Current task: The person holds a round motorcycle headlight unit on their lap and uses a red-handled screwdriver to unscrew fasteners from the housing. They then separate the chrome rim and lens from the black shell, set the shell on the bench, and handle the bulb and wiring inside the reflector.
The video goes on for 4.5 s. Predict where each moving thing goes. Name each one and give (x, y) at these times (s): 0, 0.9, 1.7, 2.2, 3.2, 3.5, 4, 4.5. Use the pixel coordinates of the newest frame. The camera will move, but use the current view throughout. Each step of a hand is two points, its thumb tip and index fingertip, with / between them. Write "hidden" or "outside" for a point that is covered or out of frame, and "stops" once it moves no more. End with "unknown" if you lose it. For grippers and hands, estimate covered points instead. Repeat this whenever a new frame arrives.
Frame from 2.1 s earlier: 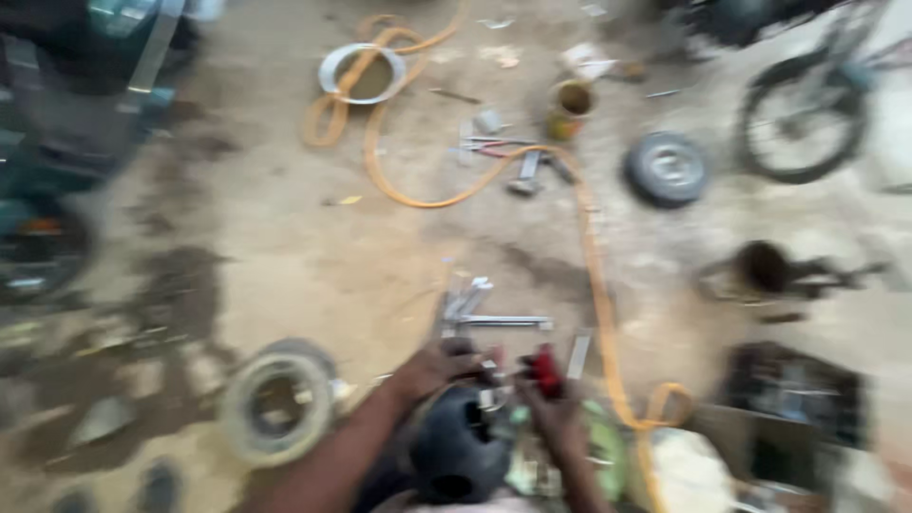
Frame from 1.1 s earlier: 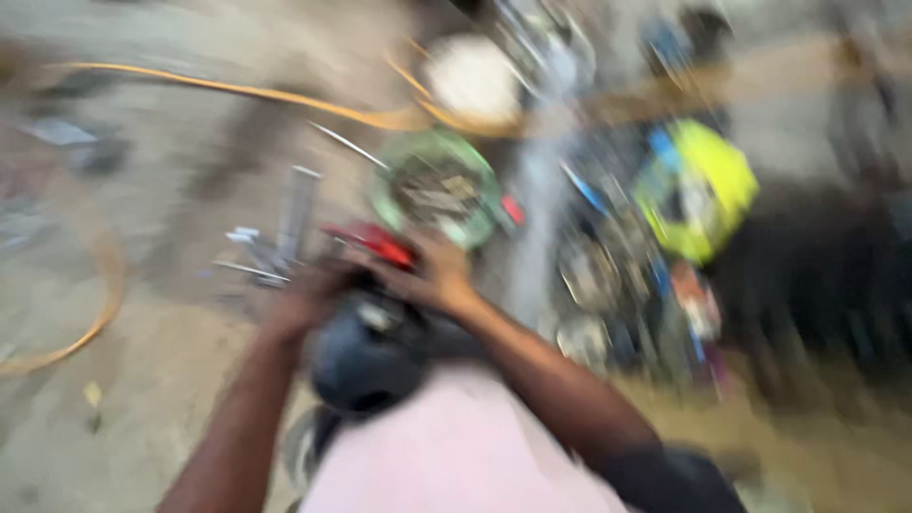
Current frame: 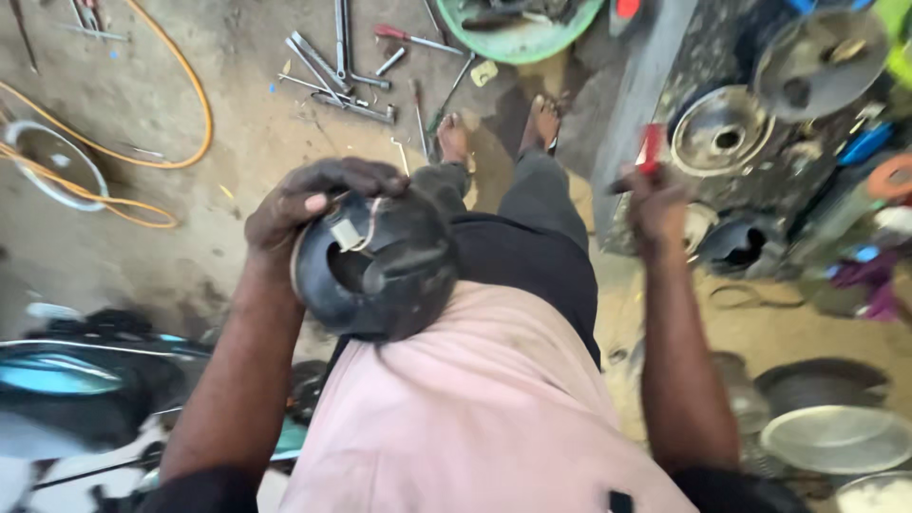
black headlight shell: (376, 262) (281, 241) (381, 187) (259, 223) (291, 288) (275, 318) (206, 386) (204, 388)
chrome-rimmed headlight reflector: hidden (247, 149) hidden hidden hidden (329, 295) (263, 376) (269, 387)
large red-handled screwdriver: (651, 154) (411, 186) (418, 42) (184, 112) (294, 151) (317, 174) hidden (156, 244)
left hand: (302, 216)/(355, 197) (120, 206)/(214, 129) (275, 185)/(323, 146) (201, 273)/(234, 198) (163, 315)/(252, 159) (169, 319)/(248, 203) (174, 344)/(246, 321) (166, 356)/(247, 316)
right hand: (624, 158)/(628, 161) (380, 287)/(414, 148) (406, 83)/(411, 79) (189, 137)/(190, 123) (292, 187)/(306, 167) (315, 228)/(335, 183) unknown

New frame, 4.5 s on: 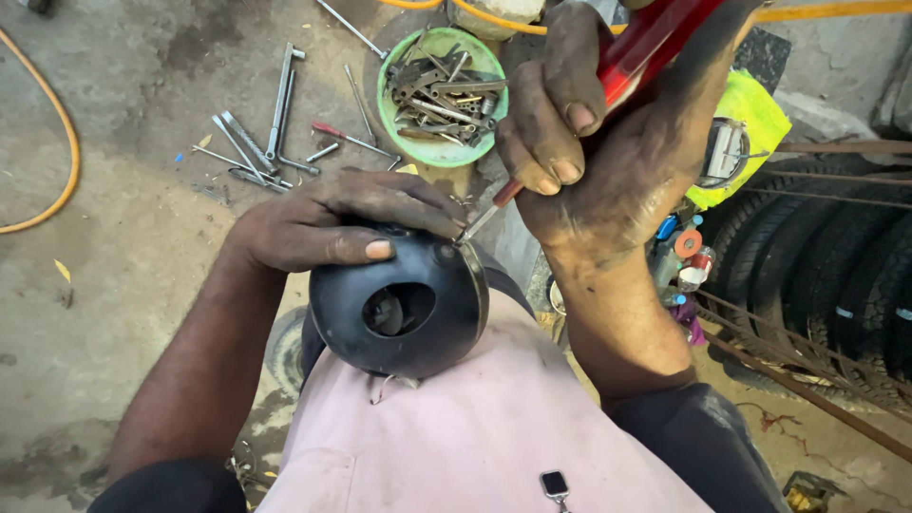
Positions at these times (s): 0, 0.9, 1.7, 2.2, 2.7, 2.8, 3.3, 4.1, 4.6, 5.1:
black headlight shell: (396, 301) (438, 294) (480, 302) (469, 298) (464, 303) (460, 302) (468, 296) (447, 309) (453, 298) (446, 294)
chrome-rimmed headlight reflector: (477, 282) (520, 297) (555, 326) (547, 319) (539, 325) (534, 324) (545, 319) (519, 323) (530, 317) (523, 310)
large red-handled screwdriver: (610, 88) (719, 170) (774, 288) (769, 284) (770, 296) (767, 290) (792, 268) (731, 268) (771, 259) (767, 256)
left hand: (386, 258)/(445, 235) (446, 259)/(499, 251) (506, 276)/(542, 284) (506, 264)/(535, 281) (489, 269)/(522, 285) (493, 269)/(523, 284) (493, 258)/(526, 276) (459, 283)/(502, 291) (460, 265)/(508, 272) (454, 263)/(499, 272)
right hand: (754, 25)/(619, 14) (892, 162)/(733, 147) outside/(792, 276) outside/(772, 275) outside/(817, 287) outside/(807, 274) outside/(820, 252) (889, 240)/(765, 238) outside/(785, 261) outside/(793, 243)

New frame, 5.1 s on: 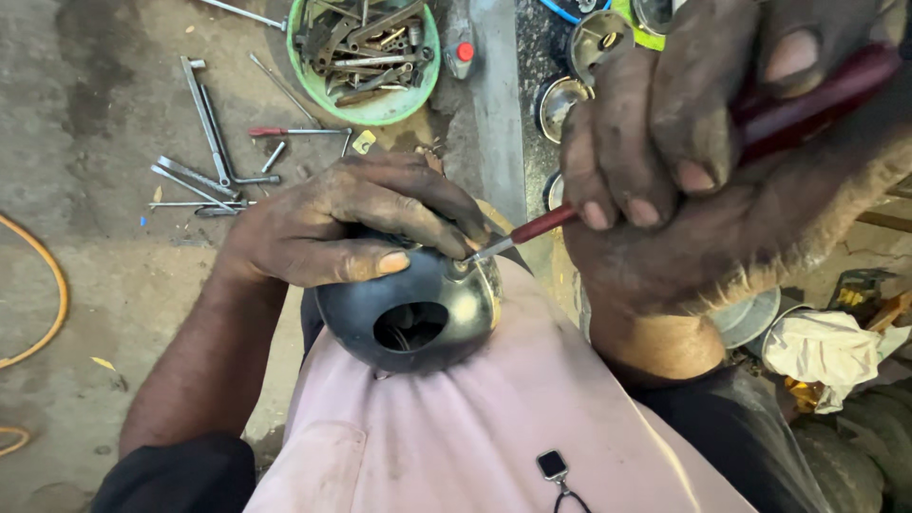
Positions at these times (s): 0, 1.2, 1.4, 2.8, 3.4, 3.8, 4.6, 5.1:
black headlight shell: (406, 301) (402, 301) (401, 303) (401, 308) (389, 304) (383, 309) stops
chrome-rimmed headlight reflector: (493, 285) (488, 286) (485, 289) (484, 291) (473, 283) (461, 281) (456, 286) (465, 283)
large red-handled screwdriver: (741, 137) (738, 166) (733, 207) (717, 166) (692, 172) (647, 171) (615, 155) (597, 131)
left hand: (399, 268)/(456, 251) (393, 279)/(451, 263) (396, 276)/(454, 258) (398, 288)/(454, 269) (385, 274)/(447, 246) (392, 275)/(435, 256) (399, 287)/(438, 275) (395, 283)/(436, 263)
right hand: outside/(768, 111) outside/(775, 123) (885, 176)/(758, 182) (809, 153)/(715, 171) (864, 158)/(666, 148) (734, 121)/(653, 200) (660, 122)/(611, 181) outside/(640, 121)

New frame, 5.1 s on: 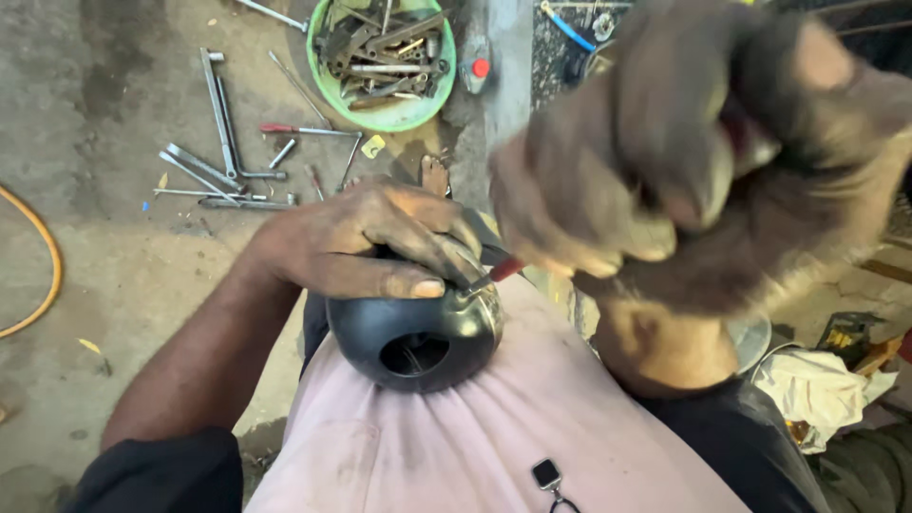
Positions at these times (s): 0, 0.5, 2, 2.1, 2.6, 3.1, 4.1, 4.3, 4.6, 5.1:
black headlight shell: (413, 323) (401, 307) (358, 336) (384, 342) (527, 313) (595, 324) (583, 328) (581, 332) (510, 328) (452, 317)
chrome-rimmed headlight reflector: (490, 299) (484, 268) (438, 289) (466, 310) (598, 299) (660, 309) (648, 305) (642, 314) (555, 302) (477, 277)
large red-handled screwdriver: (663, 188) (659, 125) (539, 165) (620, 180) (790, 171) (895, 223) (894, 204) (865, 190) (856, 227) (645, 246)
left hand: (425, 294)/(463, 277) (427, 251)/(458, 235) (374, 281)/(417, 258) (399, 287)/(440, 267) (548, 273)/(566, 256) (623, 285)/(624, 275) (608, 290)/(608, 282) (596, 290)/(598, 275) (499, 272)/(507, 260) (420, 269)/(432, 250)

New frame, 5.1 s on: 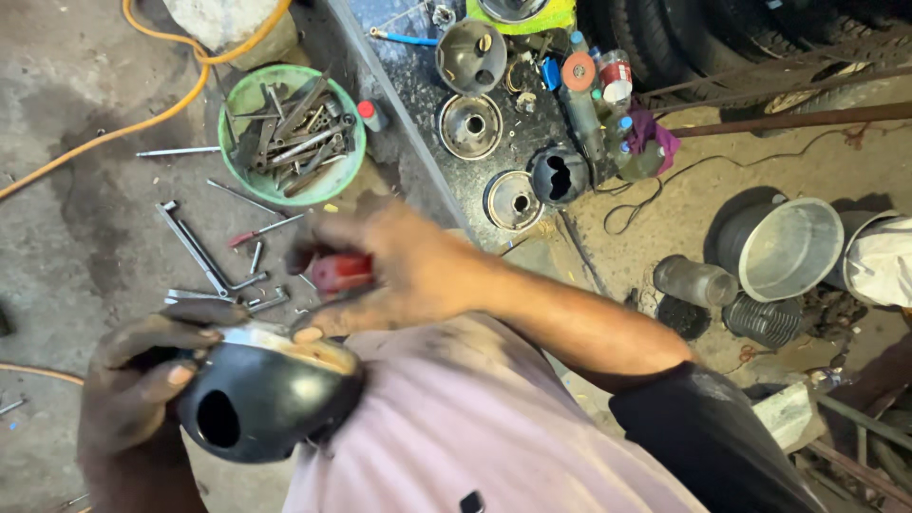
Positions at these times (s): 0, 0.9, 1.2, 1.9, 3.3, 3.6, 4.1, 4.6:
black headlight shell: (266, 399) (279, 354) (258, 318) (356, 221) (450, 187) (465, 186) (469, 240) (494, 259)
chrome-rimmed headlight reflector: (289, 346) (293, 292) (275, 256) (398, 165) (481, 139) (494, 144) (495, 203) (515, 228)
large red-handled screwdriver: (339, 275) (345, 331) (337, 315) (475, 247) (517, 250) (519, 255) (514, 302) (527, 328)
left hand: (197, 371)/(212, 346) (202, 317)/(206, 311) (174, 277)/(184, 265) (315, 137)/(316, 140) (431, 115)/(422, 113) (448, 118)/(442, 117) (531, 116)/(522, 111) (548, 136)/(537, 116)
right hand: (320, 350)/(307, 271) (355, 390)/(344, 300) (335, 375)/(319, 263) (413, 264)/(421, 181) (508, 239)/(496, 193) (522, 234)/(505, 196) (525, 272)/(505, 255) (538, 286)/(521, 276)

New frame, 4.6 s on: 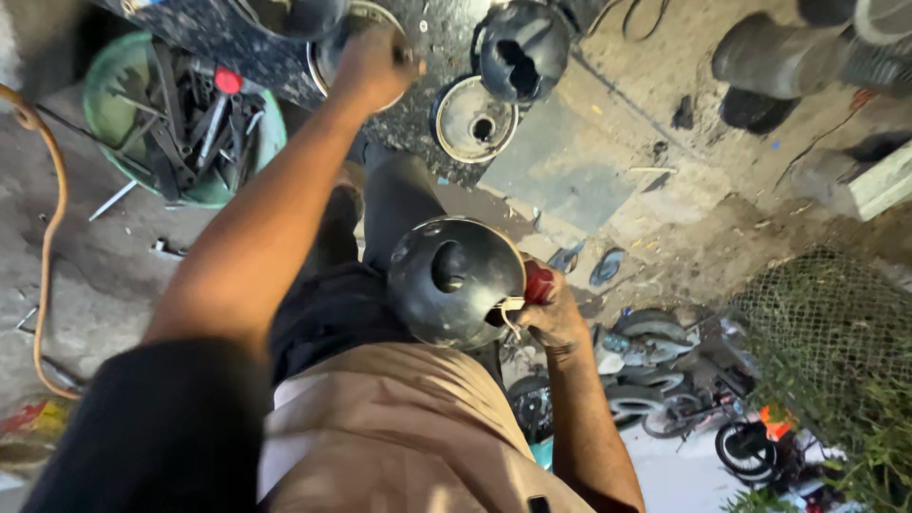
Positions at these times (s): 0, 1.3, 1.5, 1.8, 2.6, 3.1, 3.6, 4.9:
black headlight shell: (456, 282) (320, 231) (325, 258) (329, 302) (329, 367) (384, 365) (582, 276) (419, 98)
chrome-rimmed headlight reflector: (469, 222) hidden hidden (236, 374) (230, 452) (231, 473) (208, 422) (214, 348)
large red-handled screwdriver: (536, 282) (440, 5) stops
left hand: (457, 69)/(428, 32) (216, 230)/(240, 193) (214, 231)/(257, 195) (240, 286)/(285, 258) (187, 402)/(268, 354) (133, 511)/(241, 389) (76, 442)/(203, 352) (150, 434)/(154, 268)
right hand: (514, 319)/(500, 271) (336, 12)/outside (388, 118)/(390, 96) (316, 428)/(273, 374) (372, 445)/(272, 453) outside/(386, 409) (504, 378)/(489, 331) (307, 333)/(306, 259)

